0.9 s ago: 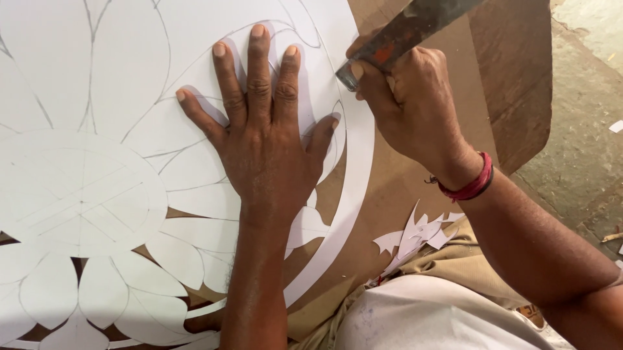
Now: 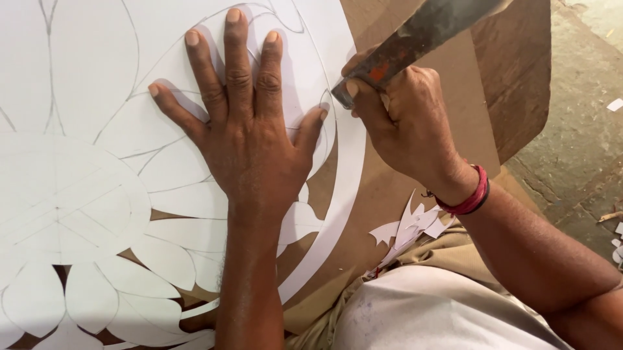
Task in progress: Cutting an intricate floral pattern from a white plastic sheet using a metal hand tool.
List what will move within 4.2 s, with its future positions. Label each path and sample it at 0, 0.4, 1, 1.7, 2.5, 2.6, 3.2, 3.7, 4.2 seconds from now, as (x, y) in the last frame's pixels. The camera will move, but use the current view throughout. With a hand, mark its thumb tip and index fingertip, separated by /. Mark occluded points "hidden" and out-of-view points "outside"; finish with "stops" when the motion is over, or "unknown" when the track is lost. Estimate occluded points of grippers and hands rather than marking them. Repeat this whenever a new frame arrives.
white floral-pattern plastic sheet: (57, 208) (57, 208) (57, 208) (45, 197) (41, 194) (41, 194) (41, 194) (52, 196) (133, 156)
long metal cutting blade: (414, 41) (417, 45) outside outside outside outside (503, 61) (415, 69) (400, 91)
white plastic cutout piece: hidden hidden hidden hidden (293, 62) (293, 66) (384, 119) (383, 251) (383, 251)
left hand: (329, 110)/(273, 36) (323, 112)/(268, 35) (296, 133)/(207, 79) (293, 60)/outside (260, 117)/(220, 60) (270, 126)/(219, 67) (274, 123)/(222, 66) (276, 134)/(225, 81) outside
right hand: (351, 78)/(349, 82) (353, 93)/(350, 94) (347, 45)/(334, 33) (327, 50)/(330, 39) (322, 60)/(320, 57) (323, 68)/(322, 61) (407, 129)/(411, 102) (341, 119)/(332, 110) (320, 105)/(313, 94)

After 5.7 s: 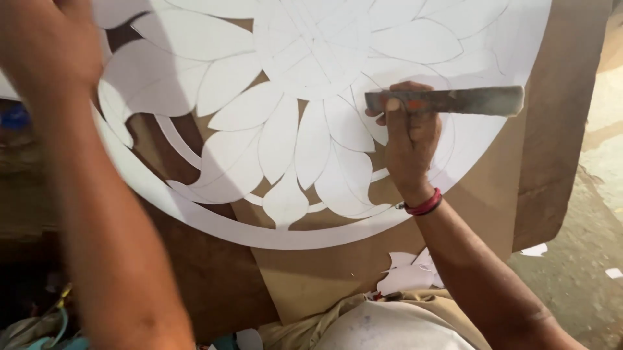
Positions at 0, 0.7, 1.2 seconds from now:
long metal cutting blade: (445, 101) (524, 134) (538, 166)
left hand: outside/(63, 3) (342, 142)/(320, 99) (327, 131)/(305, 86)
right hand: (395, 100)/(395, 90) (480, 128)/(482, 119) (494, 163)/(497, 159)

